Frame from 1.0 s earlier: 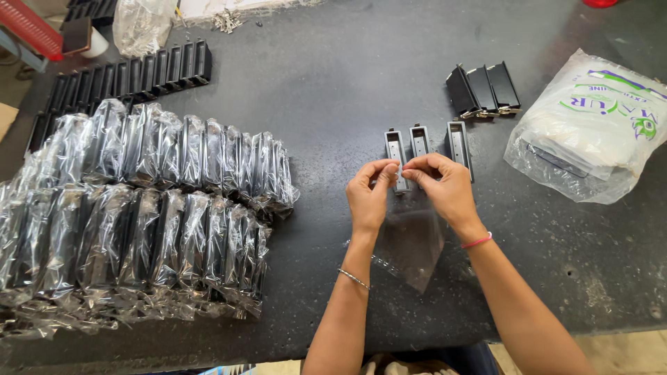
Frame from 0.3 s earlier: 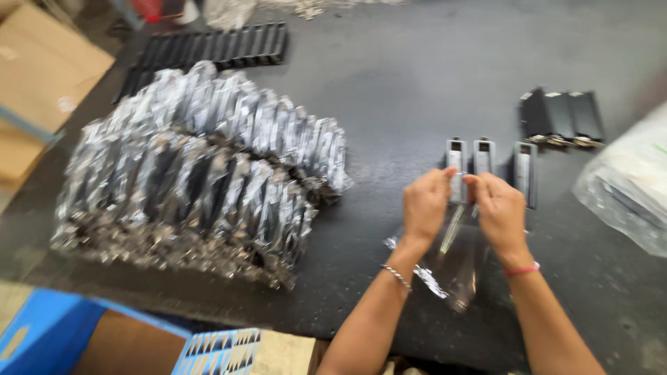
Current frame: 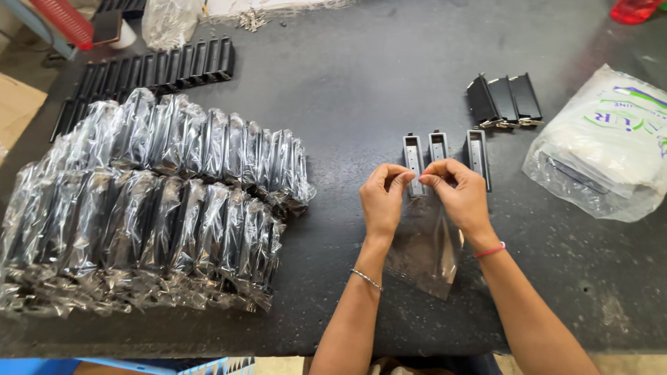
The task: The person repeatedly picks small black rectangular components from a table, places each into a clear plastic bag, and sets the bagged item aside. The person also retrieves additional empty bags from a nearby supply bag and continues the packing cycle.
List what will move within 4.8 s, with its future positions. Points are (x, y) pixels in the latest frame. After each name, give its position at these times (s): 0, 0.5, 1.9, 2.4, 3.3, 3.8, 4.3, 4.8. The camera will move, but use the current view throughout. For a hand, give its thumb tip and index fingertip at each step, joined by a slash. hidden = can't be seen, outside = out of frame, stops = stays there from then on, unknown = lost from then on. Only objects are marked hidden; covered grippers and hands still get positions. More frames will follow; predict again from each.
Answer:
clear plastic bag: (422, 242) (418, 237) (425, 226) (412, 198) (497, 171) (497, 175) (424, 194) (371, 180)
left hand: (408, 171)/(406, 173) (408, 169)/(407, 187) (375, 160)/(382, 168) (389, 170)/(394, 152) (478, 230)/(479, 226) (477, 229)/(473, 224) (386, 174)/(385, 177) (327, 166)/(323, 168)
right hand: (424, 176)/(426, 175) (426, 169)/(425, 182) (467, 153)/(464, 179) (432, 194)/(412, 182) (465, 145)/(490, 131) (448, 158)/(505, 122) (393, 220)/(409, 153) (391, 231)/(394, 165)

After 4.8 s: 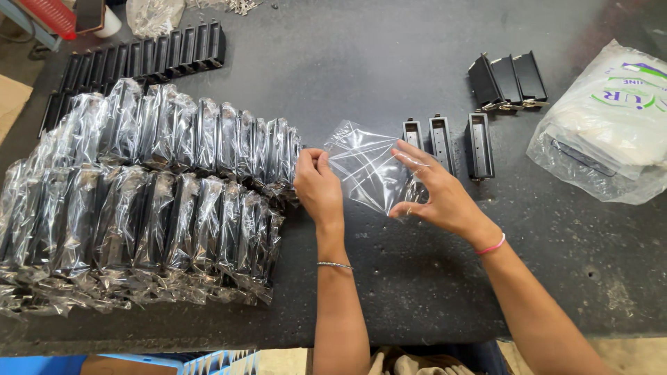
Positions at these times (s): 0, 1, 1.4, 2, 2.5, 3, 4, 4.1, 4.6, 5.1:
clear plastic bag: (370, 167) (341, 158) (347, 148) (363, 164) (356, 178) (351, 170) (373, 173) (373, 174) (379, 177) (388, 211)
black rectangular component: (415, 149) (415, 149) (425, 158) (438, 192) (404, 170) (393, 168) (383, 180) (383, 182) (374, 181) (385, 203)
left hand: (324, 153)/(320, 156) (351, 165)/(348, 140) (358, 163)/(359, 137) (393, 170)/(381, 158) (394, 160)/(390, 158) (397, 174)/(396, 160) (415, 176)/(415, 165) (410, 174)/(410, 162) (368, 177)/(377, 162) (390, 187)/(382, 184)
right hand: (391, 218)/(393, 150) (407, 187)/(422, 171) (456, 145)/(451, 146) (464, 162)/(457, 167) (423, 170)/(426, 168) (417, 173)/(419, 171) (419, 187)/(411, 186) (418, 184)/(407, 185) (413, 193)/(414, 187) (434, 160)/(435, 154)

